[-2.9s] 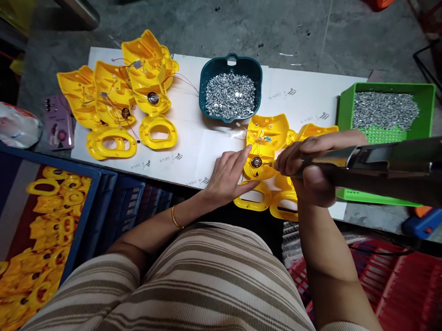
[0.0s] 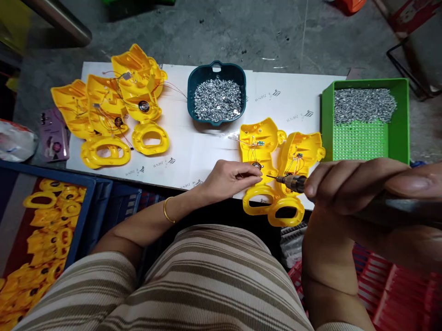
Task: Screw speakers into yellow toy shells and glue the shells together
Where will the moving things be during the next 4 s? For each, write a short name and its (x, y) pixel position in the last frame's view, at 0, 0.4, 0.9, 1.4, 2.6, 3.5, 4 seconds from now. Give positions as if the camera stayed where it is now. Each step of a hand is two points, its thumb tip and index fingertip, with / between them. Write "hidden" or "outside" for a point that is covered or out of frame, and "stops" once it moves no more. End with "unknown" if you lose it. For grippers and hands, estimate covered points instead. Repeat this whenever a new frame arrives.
electric screwdriver: (369, 200) (359, 200) (348, 195) (347, 193) hidden (352, 206) (341, 205)
small silver screw: (262, 176) (258, 180) (258, 180) (255, 182) hidden hidden hidden
left hand: (261, 178)/(263, 177) (259, 181)/(267, 166) (259, 181)/(270, 167) (259, 185)/(255, 155) (254, 183)/(243, 146) (261, 185)/(259, 174) (257, 186)/(257, 182)
right hand: (416, 229)/(400, 202) (376, 214)/(359, 182) (356, 207)/(332, 179) (351, 198)/(333, 171) unknown

